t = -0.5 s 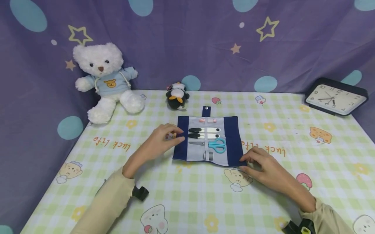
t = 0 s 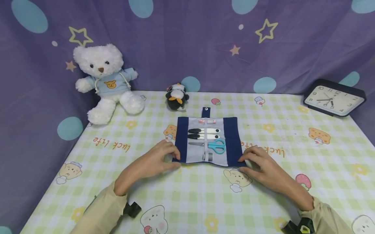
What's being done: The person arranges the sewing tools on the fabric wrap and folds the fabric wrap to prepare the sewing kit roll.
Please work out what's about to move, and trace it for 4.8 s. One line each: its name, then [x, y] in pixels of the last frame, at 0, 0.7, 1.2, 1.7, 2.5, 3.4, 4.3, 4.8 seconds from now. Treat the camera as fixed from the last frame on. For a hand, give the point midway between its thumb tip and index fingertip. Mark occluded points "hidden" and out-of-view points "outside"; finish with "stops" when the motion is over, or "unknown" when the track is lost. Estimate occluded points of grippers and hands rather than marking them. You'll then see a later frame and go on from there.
navy fabric sewing kit roll with tools: [207, 140] [208, 139] [207, 138] [208, 136] [207, 137] [207, 134] [207, 130] [207, 129]
left hand: [176, 163] [173, 157] [174, 149] [174, 144] [178, 153] [176, 145] [176, 128] [177, 126]
right hand: [236, 166] [237, 161] [236, 152] [233, 144] [228, 153] [229, 145] [231, 134] [229, 126]

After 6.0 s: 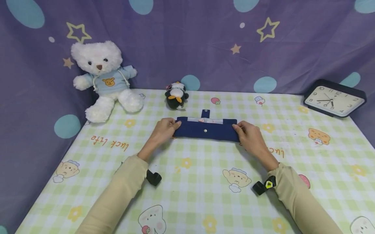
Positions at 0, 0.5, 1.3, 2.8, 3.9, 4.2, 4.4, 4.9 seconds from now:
right hand: [230, 127] [228, 126] [228, 125] [202, 110] [199, 125] [200, 130] [200, 132] [200, 135]

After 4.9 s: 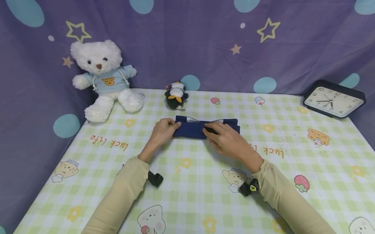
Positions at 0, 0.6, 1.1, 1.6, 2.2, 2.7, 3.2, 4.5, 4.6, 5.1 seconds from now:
right hand: [200, 135] [201, 136] [200, 134] [200, 130] [202, 133] [200, 136] [227, 127] [233, 132] [234, 131] [236, 133]

